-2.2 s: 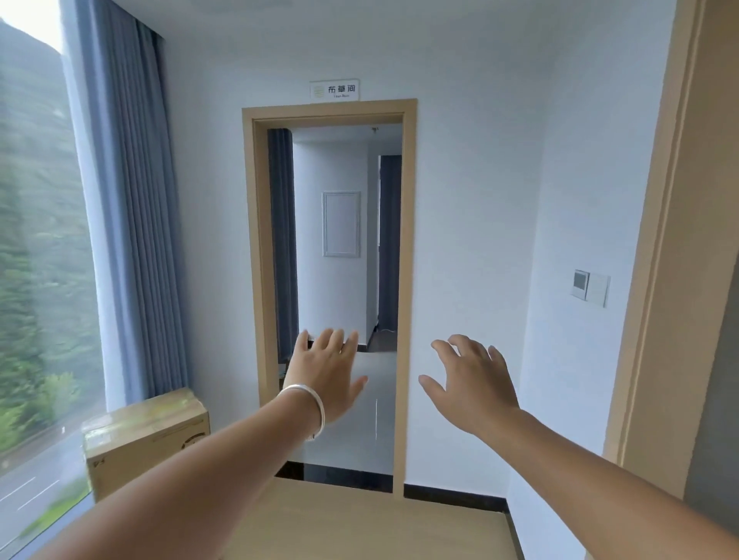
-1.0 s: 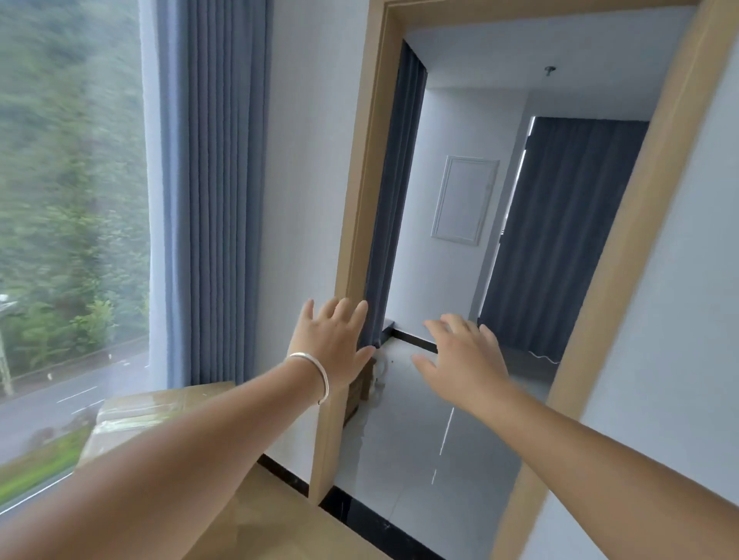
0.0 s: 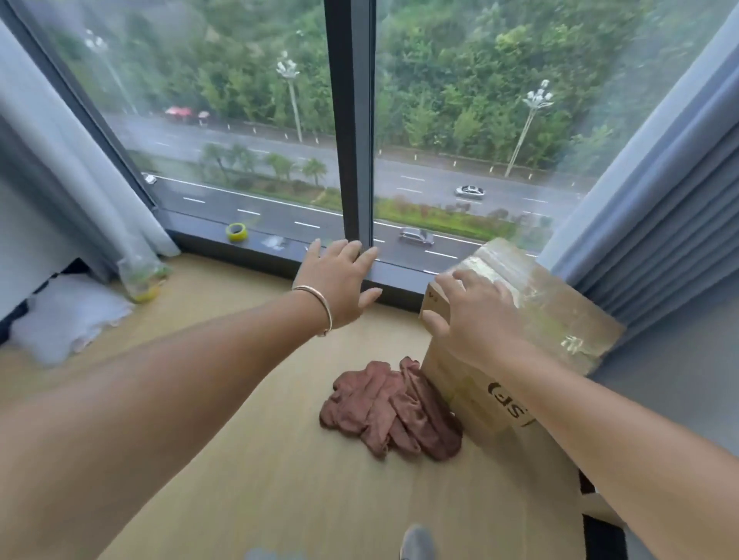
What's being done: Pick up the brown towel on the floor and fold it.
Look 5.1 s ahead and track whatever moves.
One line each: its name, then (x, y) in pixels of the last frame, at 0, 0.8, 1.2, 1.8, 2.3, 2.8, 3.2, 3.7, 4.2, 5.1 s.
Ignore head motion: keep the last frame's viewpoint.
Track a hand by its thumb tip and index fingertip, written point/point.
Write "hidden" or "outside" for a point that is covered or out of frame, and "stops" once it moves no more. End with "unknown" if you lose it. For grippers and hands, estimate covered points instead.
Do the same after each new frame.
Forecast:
brown towel: (360, 395) (360, 395) (360, 395) (353, 395) (363, 401) (355, 394) (321, 363) (241, 362) (177, 398) (99, 422)
left hand: (381, 285)/(376, 242) (348, 407)/(341, 393) (348, 400)/(339, 401) (340, 405)/(335, 406) (367, 378)/(369, 367) (354, 375)/(352, 372) (319, 357)/(318, 357) (235, 366)/(237, 357) (230, 373)/(229, 370) (75, 412)/(81, 416)
right hand: (426, 308)/(437, 275) (380, 411)/(381, 395) (371, 387)/(374, 376) (374, 378)/(377, 369) (379, 386)/(387, 371) (368, 384)/(368, 380) (345, 367)/(345, 366) (289, 343)/(289, 343) (230, 370)/(230, 370) (212, 401)/(213, 403)

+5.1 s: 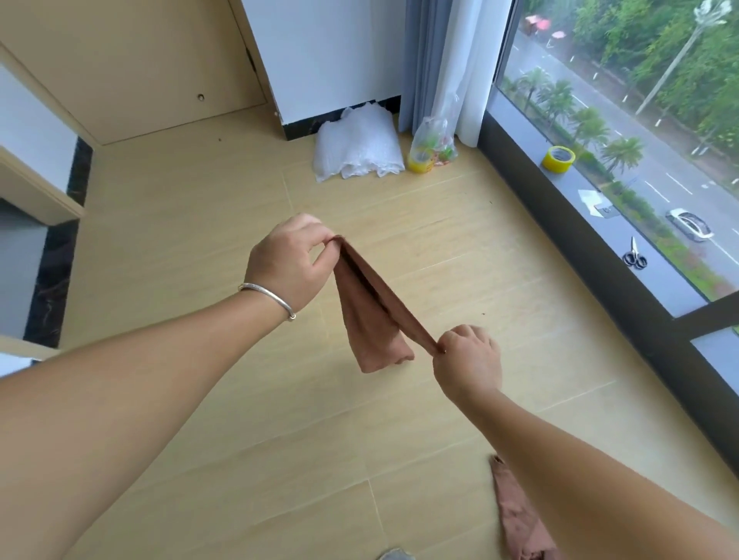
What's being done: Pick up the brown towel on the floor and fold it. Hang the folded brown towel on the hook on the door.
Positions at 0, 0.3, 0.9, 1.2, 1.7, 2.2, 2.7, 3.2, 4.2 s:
brown towel: (375, 314) (333, 306) (267, 401) (348, 488) (370, 513) (377, 475) (379, 471) (365, 444) (357, 469)
left hand: (333, 240)/(334, 249) (226, 262)/(230, 261) (122, 428)/(135, 429) outside outside (299, 442)/(301, 448) (367, 514)/(361, 482) (360, 505)/(354, 473) (320, 513)/(317, 491)
right hand: (441, 349)/(438, 350) (435, 268)/(420, 266) (364, 369)/(373, 370) (444, 522)/(428, 508) (443, 539)/(446, 542) (390, 396)/(392, 398) (402, 499)/(394, 470) (395, 494)/(384, 464) (413, 481)/(405, 468)

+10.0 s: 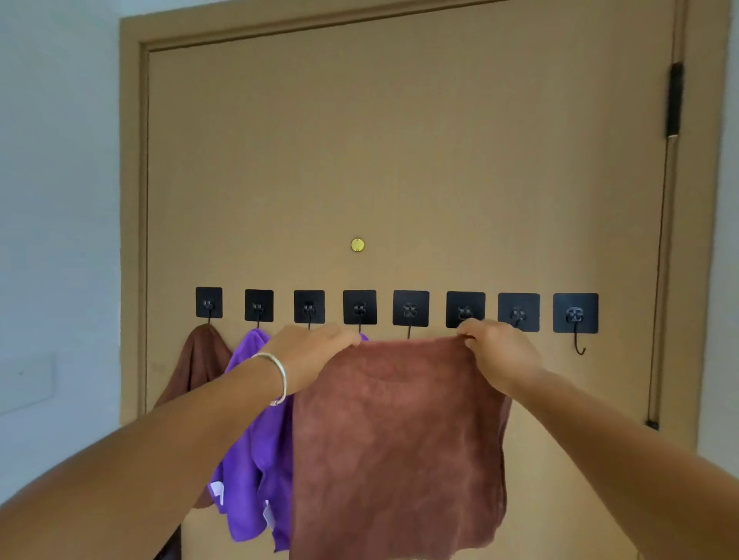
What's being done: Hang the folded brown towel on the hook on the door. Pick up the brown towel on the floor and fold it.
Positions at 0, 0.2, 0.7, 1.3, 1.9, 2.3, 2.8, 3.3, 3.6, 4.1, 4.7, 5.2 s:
brown towel: (398, 448) (408, 426) (403, 426) (410, 438) (417, 447) (417, 447) hidden hidden hidden hidden hidden hidden
left hand: (315, 353)/(353, 348) (331, 344)/(370, 341) (368, 343)/(379, 340) (389, 422)/(376, 406) (484, 342)/(484, 305) (631, 388)/(630, 322) unknown
right hand: (474, 334)/(461, 340) (464, 338)/(455, 341) (437, 342)/(425, 337) (427, 391)/(412, 356) (524, 354)/(525, 338) (679, 418)/(722, 374) unknown

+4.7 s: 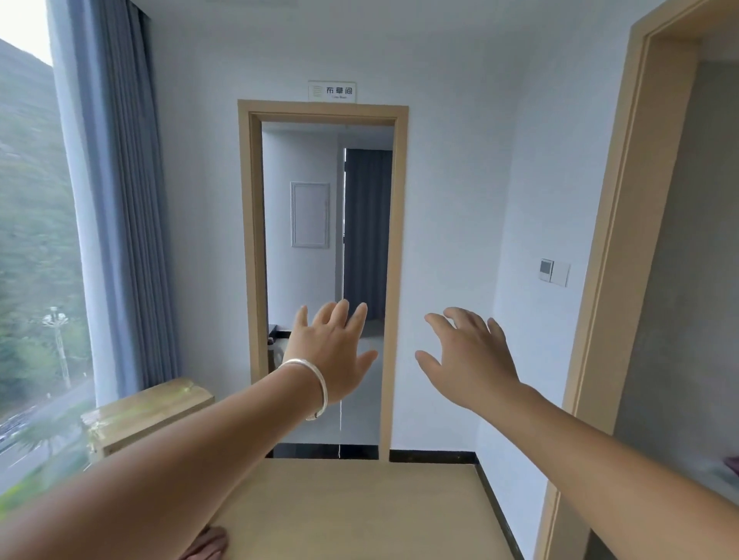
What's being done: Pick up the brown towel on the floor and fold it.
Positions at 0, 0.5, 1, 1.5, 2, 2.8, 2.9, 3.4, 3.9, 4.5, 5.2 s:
left hand: (376, 347)/(365, 298) (372, 314)/(365, 283) (363, 290)/(356, 269) (319, 273)/(312, 256) (249, 274)/(239, 260) (150, 352)/(126, 346) (148, 369)/(123, 365) (166, 484)/(143, 493) outside outside outside
right hand: (420, 345)/(427, 312) (399, 315)/(404, 295) (382, 291)/(384, 278) (334, 275)/(335, 263) (262, 274)/(261, 263) (168, 346)/(153, 341) (167, 361)/(151, 358) (180, 458)/(163, 462) (206, 553)/(194, 559) outside outside

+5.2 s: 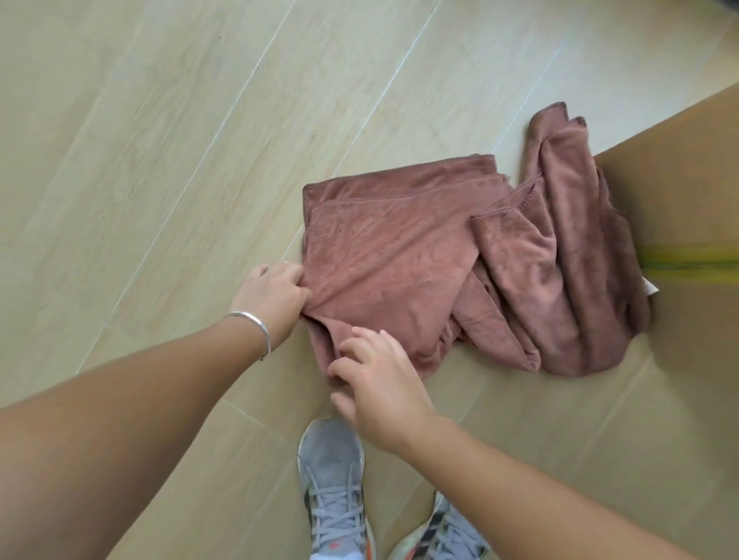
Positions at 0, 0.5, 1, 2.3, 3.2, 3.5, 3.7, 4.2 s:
brown towel: (390, 260) (372, 273) (358, 272) hidden hidden hidden hidden hidden
left hand: (296, 304)/(304, 303) (313, 222)/(311, 201) (299, 225)/(299, 230) unknown
right hand: (338, 394)/(333, 376) (457, 195)/(467, 173) (484, 188)/(480, 183) unknown

